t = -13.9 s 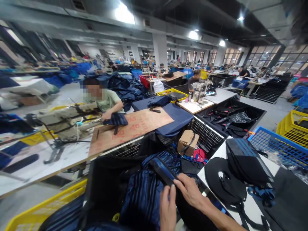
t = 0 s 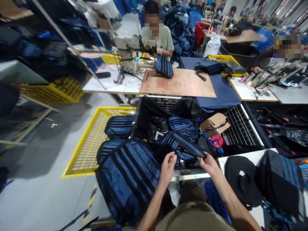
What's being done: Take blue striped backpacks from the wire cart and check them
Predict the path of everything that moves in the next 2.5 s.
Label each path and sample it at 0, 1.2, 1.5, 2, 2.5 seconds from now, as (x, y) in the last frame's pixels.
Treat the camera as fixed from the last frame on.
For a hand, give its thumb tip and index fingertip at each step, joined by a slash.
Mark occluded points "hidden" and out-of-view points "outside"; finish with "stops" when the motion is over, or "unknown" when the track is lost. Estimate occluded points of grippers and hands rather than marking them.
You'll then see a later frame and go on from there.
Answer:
blue striped backpack: (184, 148) (201, 157) (202, 153) (205, 152) (202, 154)
left hand: (175, 156)/(174, 154) (196, 149)/(195, 153) (217, 181)/(213, 184) (211, 185)/(208, 187) (214, 175)/(207, 181)
right hand: (199, 151)/(201, 149) (201, 145)/(201, 152) (200, 139)/(203, 147) (202, 134)/(202, 139) (199, 134)/(201, 142)

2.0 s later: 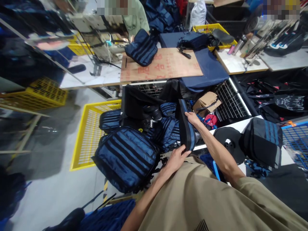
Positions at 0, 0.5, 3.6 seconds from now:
blue striped backpack: (186, 127) (182, 128) (180, 134)
left hand: (190, 151)/(188, 154) (190, 142)/(185, 148) (147, 116)/(160, 114)
right hand: (184, 112)/(185, 117) (180, 111)/(182, 118) (199, 155)/(203, 146)

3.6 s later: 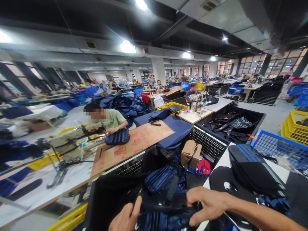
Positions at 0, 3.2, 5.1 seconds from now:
blue striped backpack: (166, 210) outside hidden
right hand: (189, 226)/(192, 211) (119, 211)/(136, 204) (163, 226)/(164, 228)

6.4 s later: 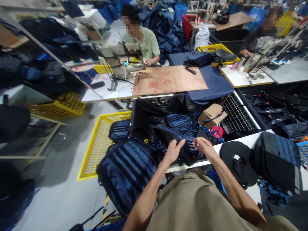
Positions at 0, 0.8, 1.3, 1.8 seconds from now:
blue striped backpack: (176, 141) (190, 144) (190, 151) (190, 153)
left hand: (184, 139)/(184, 143) (176, 137)/(183, 140) (183, 140)/(183, 144) (176, 134)/(177, 139)
right hand: (197, 138)/(194, 141) (198, 148)/(196, 147) (201, 159)/(198, 159) (209, 174)/(204, 157)

